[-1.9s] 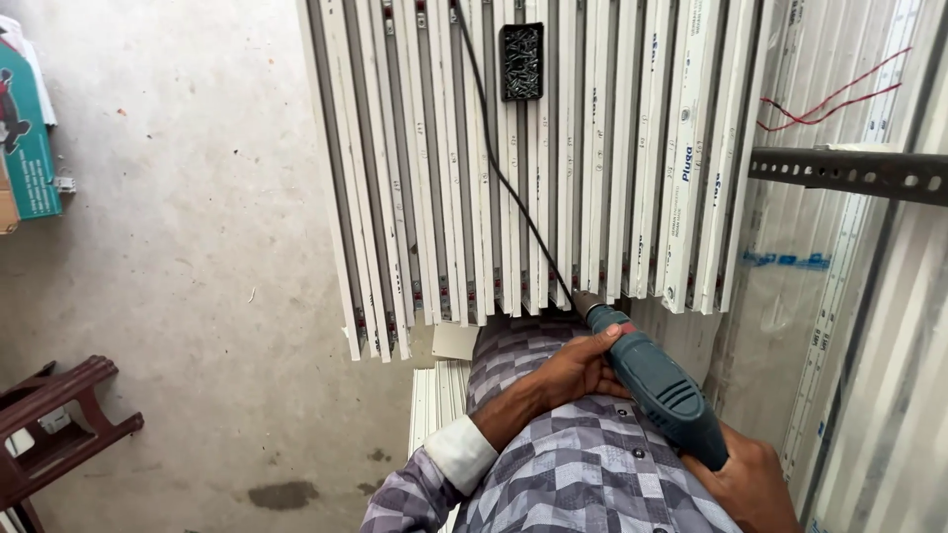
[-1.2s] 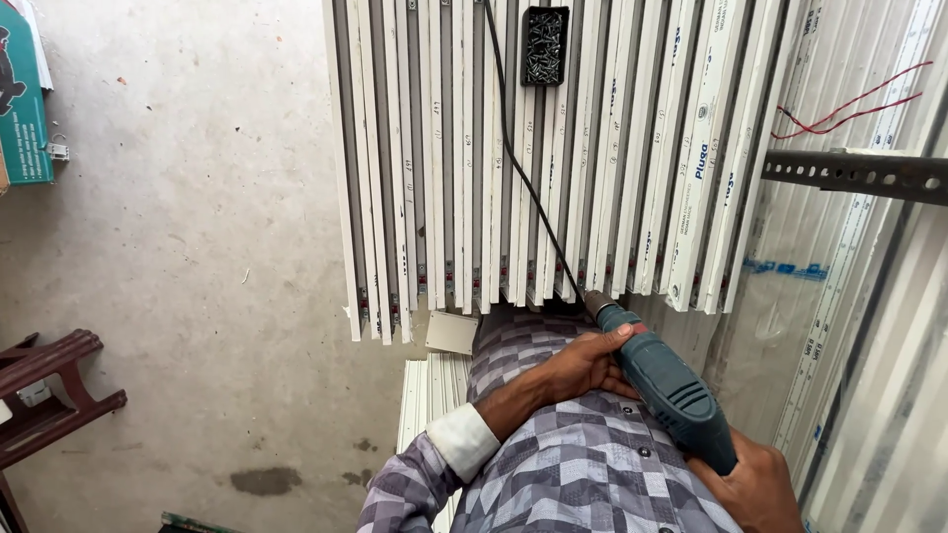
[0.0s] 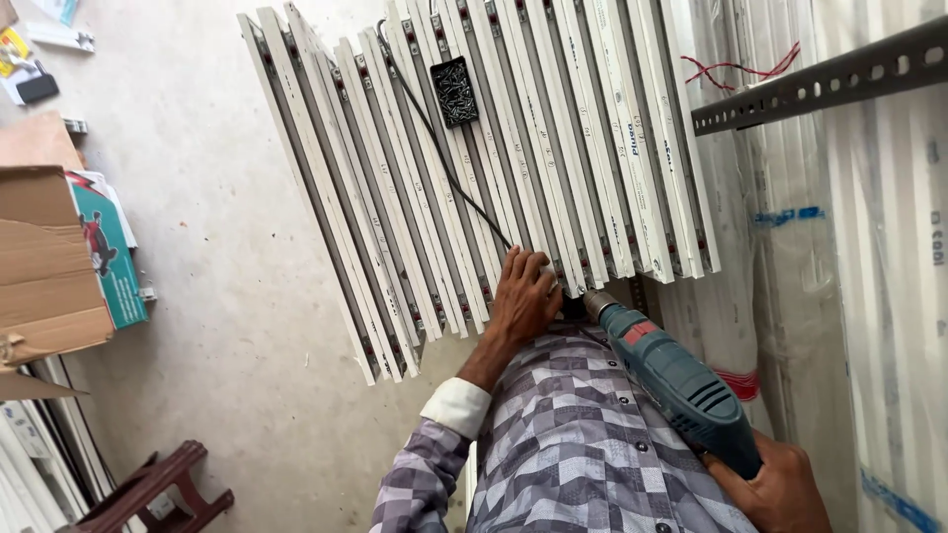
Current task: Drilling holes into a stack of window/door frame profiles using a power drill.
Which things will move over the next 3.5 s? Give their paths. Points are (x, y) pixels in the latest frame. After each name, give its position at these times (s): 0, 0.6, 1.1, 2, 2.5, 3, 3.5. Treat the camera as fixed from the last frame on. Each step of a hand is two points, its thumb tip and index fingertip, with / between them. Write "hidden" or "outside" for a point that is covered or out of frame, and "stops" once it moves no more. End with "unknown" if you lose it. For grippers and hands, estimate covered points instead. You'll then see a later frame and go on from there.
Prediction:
teal power drill: (678, 382) (670, 378) (670, 372) (662, 365) (657, 362) stops
left hand: (560, 288)/(549, 279) (564, 277)/(556, 268) stops
right hand: (707, 458)/(719, 438) (690, 458)/(697, 445) (687, 449)/(689, 439) (677, 440)/(683, 428) (677, 436)/(685, 425) stops

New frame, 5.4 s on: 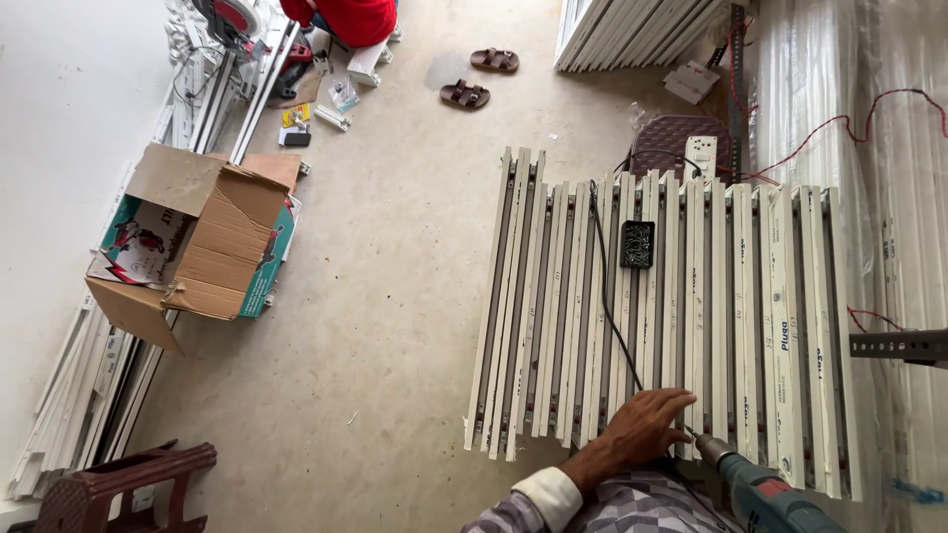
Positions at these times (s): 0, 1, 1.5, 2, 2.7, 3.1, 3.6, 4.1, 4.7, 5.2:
teal power drill: hidden outside (773, 528) (773, 526) (772, 521) (773, 519) (770, 517) (773, 516) stops
left hand: (690, 435)/(694, 402) (728, 451)/(756, 478) (723, 449)/(749, 476) (721, 447)/(745, 477) (719, 446)/(745, 480) (718, 445)/(745, 478) (719, 445)/(744, 475) (721, 445)/(747, 482) (720, 442)/(750, 478) (716, 438)/(747, 469)

